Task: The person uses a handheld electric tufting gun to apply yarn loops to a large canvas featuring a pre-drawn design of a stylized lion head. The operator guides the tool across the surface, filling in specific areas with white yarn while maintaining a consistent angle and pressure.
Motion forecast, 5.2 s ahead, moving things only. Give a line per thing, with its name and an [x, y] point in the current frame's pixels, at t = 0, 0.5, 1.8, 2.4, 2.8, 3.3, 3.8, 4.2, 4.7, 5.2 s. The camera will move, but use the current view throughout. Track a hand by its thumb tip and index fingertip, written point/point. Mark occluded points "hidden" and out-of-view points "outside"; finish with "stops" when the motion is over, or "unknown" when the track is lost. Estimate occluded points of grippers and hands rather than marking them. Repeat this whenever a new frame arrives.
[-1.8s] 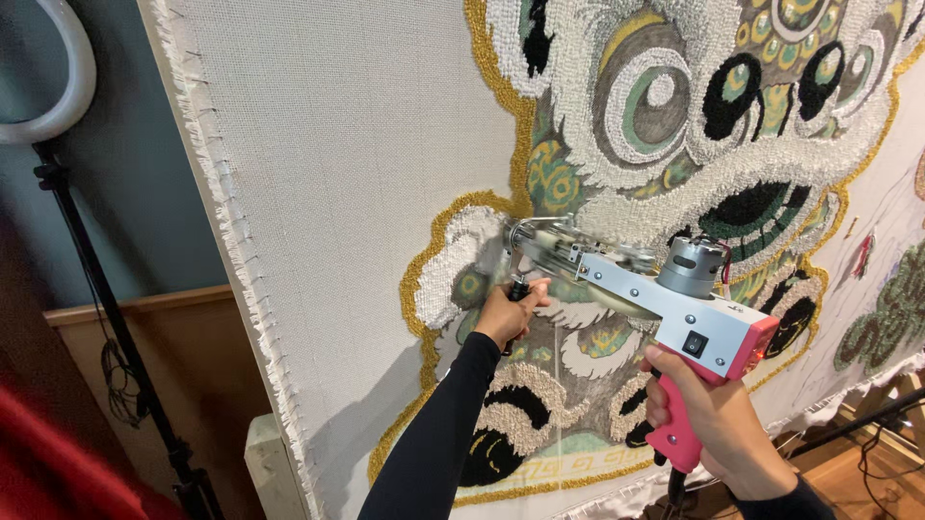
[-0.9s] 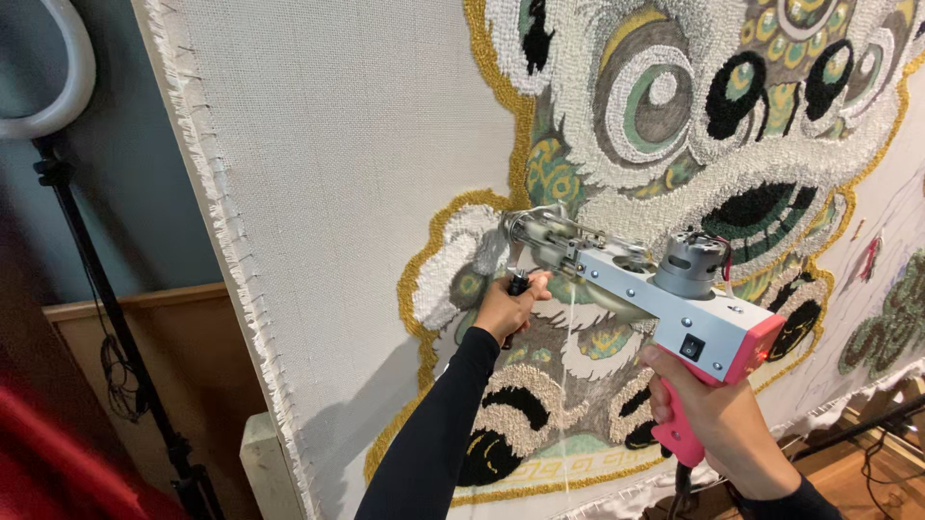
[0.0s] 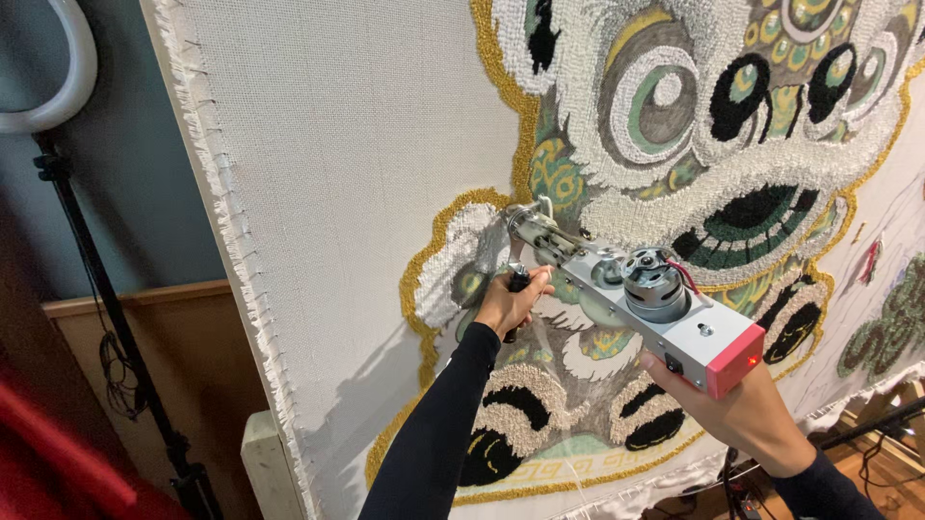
pink and silver tufting gun: [636, 296] [655, 308] [733, 343] [711, 324] [684, 309] [673, 313] [681, 310] [728, 322] [726, 335] [718, 329]
white yarn strand: [552, 368] [569, 380] [591, 433] [579, 416] [570, 415] [581, 413] [583, 415] [594, 419] [599, 435] [588, 435]
left hand: [543, 274]/[550, 271] [555, 299]/[563, 278] [600, 346]/[602, 355] [585, 338]/[585, 345] [567, 307]/[572, 309] [559, 300]/[563, 304] [568, 300]/[570, 298] [605, 322]/[610, 328] [605, 338]/[609, 346] [593, 342]/[598, 348]
right hand: [645, 364]/[654, 336] [670, 372]/[681, 346] [777, 411]/[732, 407] [753, 389]/[713, 394] [692, 368]/[675, 374] [680, 367]/[676, 381] [687, 369]/[667, 374] [781, 394]/[733, 393] [775, 404]/[730, 408] [762, 396]/[726, 400]

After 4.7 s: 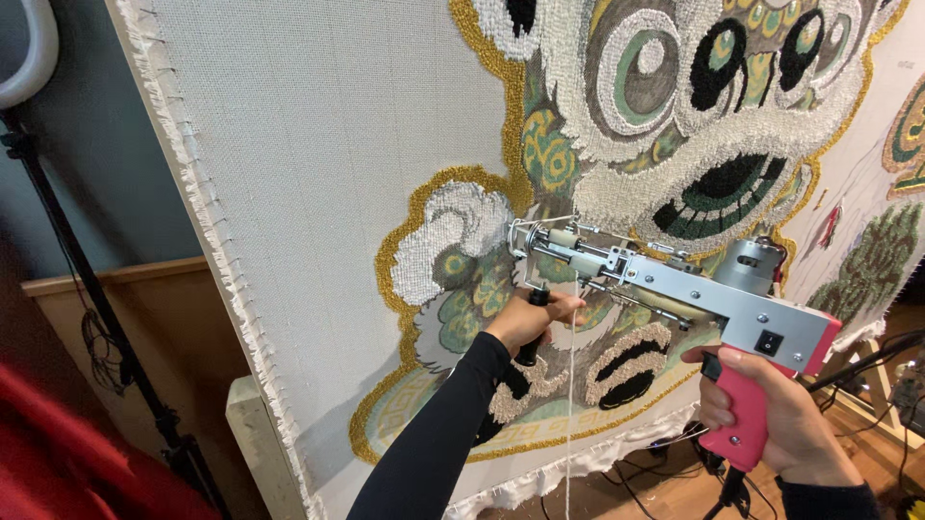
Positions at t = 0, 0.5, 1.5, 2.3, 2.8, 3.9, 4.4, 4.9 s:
pink and silver tufting gun: [688, 292] [681, 287] [614, 277] [622, 263] [663, 267] [687, 282] [673, 273] [619, 275]
white yarn strand: [569, 390] [561, 391] [546, 375] [552, 370] [548, 374] [560, 391] [550, 385] [544, 377]
left hand: [576, 298]/[580, 306] [565, 303]/[570, 310] [522, 269]/[522, 279] [521, 255]/[521, 262] [557, 272]/[565, 274] [566, 301]/[570, 307] [557, 291]/[561, 295] [522, 267]/[509, 280]
right hand: [729, 353]/[690, 359] [717, 346]/[686, 352] [614, 334]/[613, 335] [621, 313]/[614, 327] [691, 329]/[667, 333] [727, 345]/[693, 350] [702, 331]/[673, 342] [615, 335]/[610, 339]

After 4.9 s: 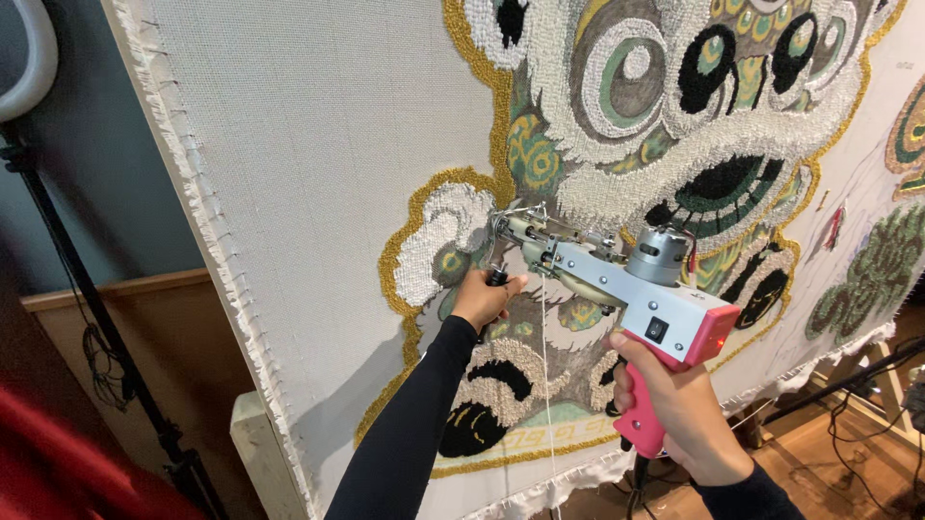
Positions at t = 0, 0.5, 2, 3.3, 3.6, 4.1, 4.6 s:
pink and silver tufting gun: [622, 285] [622, 278] [703, 306] [670, 294] [661, 295] [635, 294] [612, 293]
white yarn strand: [548, 387] [546, 385] [572, 398] [550, 396] [552, 396] [533, 393] [543, 388]
left hand: [525, 277]/[512, 290] [521, 268]/[513, 280] [583, 296]/[585, 303] [560, 307]/[560, 314] [560, 290]/[562, 295] [542, 292]/[544, 300] [516, 288]/[495, 299]
right hand: [619, 345]/[615, 349] [619, 331]/[610, 343] [739, 379]/[697, 375] [695, 356]/[669, 363] [673, 355]/[654, 359] [637, 352]/[625, 357] [607, 351]/[597, 356]

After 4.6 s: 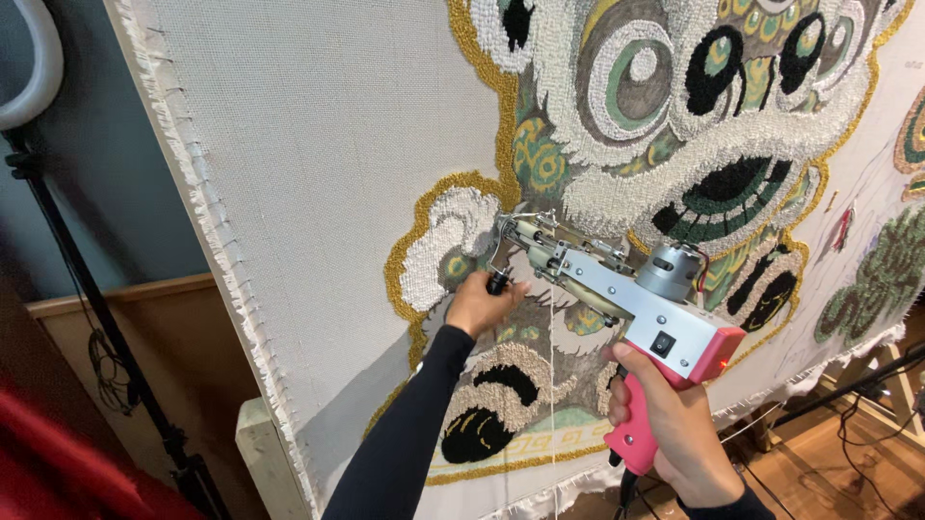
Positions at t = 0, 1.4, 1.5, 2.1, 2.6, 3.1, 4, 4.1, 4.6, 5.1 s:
pink and silver tufting gun: [624, 295] [617, 288] [617, 288] [600, 288] [602, 290] [613, 281] [699, 293] [721, 306] [750, 341] [777, 358]
white yarn strand: [552, 390] [554, 377] [564, 376] [557, 374] [532, 366] [536, 372] [562, 395] [569, 404] [635, 418] [627, 425]
left hand: [525, 288]/[504, 299] [508, 270]/[489, 279] [508, 268]/[490, 279] [503, 267]/[491, 278] [504, 263]/[491, 278] [501, 260]/[484, 272] [582, 293]/[591, 300] [601, 303]/[603, 310] [632, 329]/[634, 331] [656, 336]/[659, 343]
right hand: [621, 353]/[610, 358] [614, 345]/[618, 355] [614, 345]/[624, 367] [608, 348]/[613, 319] [611, 346]/[617, 322] [611, 330]/[621, 346] [734, 361]/[713, 357] [762, 378]/[720, 366] [795, 411]/[748, 398] [828, 433]/[763, 414]

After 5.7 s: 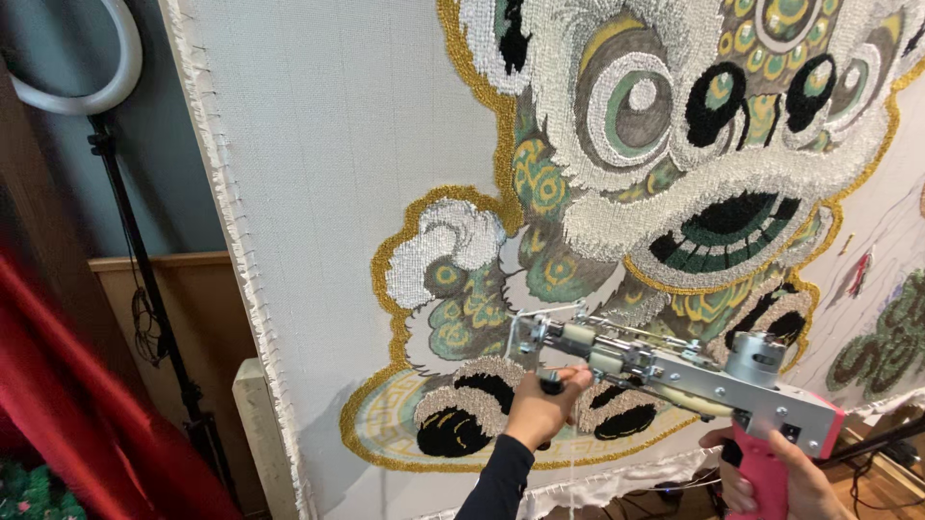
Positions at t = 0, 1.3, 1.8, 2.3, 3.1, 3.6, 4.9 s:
pink and silver tufting gun: [701, 387] outside outside outside outside outside outside
white yarn strand: [572, 448] outside outside outside outside hidden outside
left hand: [590, 378]/[589, 377] outside outside outside outside outside outside
right hand: [773, 431]/[708, 443] outside outside unknown

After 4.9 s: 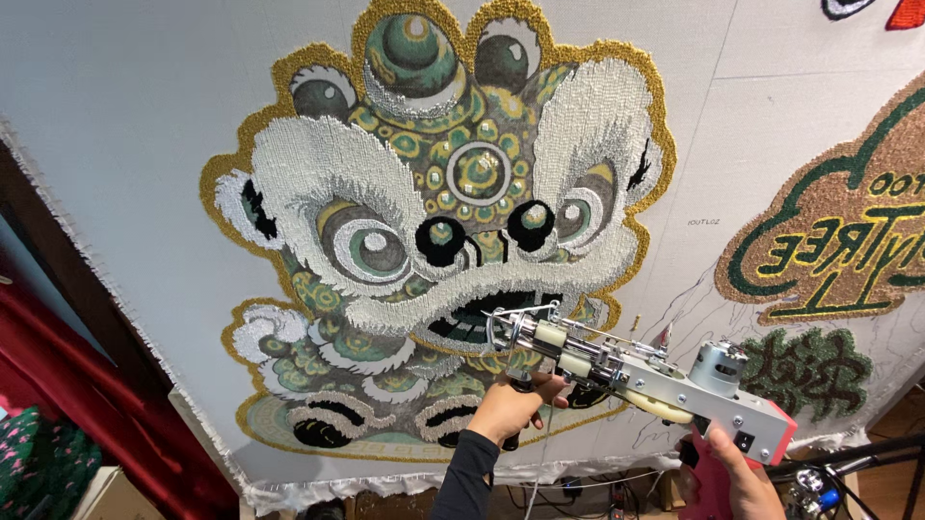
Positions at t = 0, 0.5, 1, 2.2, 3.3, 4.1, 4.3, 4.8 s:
pink and silver tufting gun: [658, 387] [660, 386] [655, 384] [636, 363] [434, 412] [464, 466] [468, 470] [453, 500]
white yarn strand: [541, 462] [530, 480] [518, 482] [508, 476] [370, 505] outside outside outside
left hand: [552, 387]/[557, 387] [539, 393]/[548, 394] [531, 392]/[546, 390] [524, 393]/[524, 402] outside outside outside outside
right hand: [715, 431]/[701, 423] [711, 425]/[696, 420] [700, 420]/[692, 413] [689, 402]/[670, 414] [466, 435]/[469, 442] [511, 492]/[509, 509] [521, 500]/[522, 518] outside

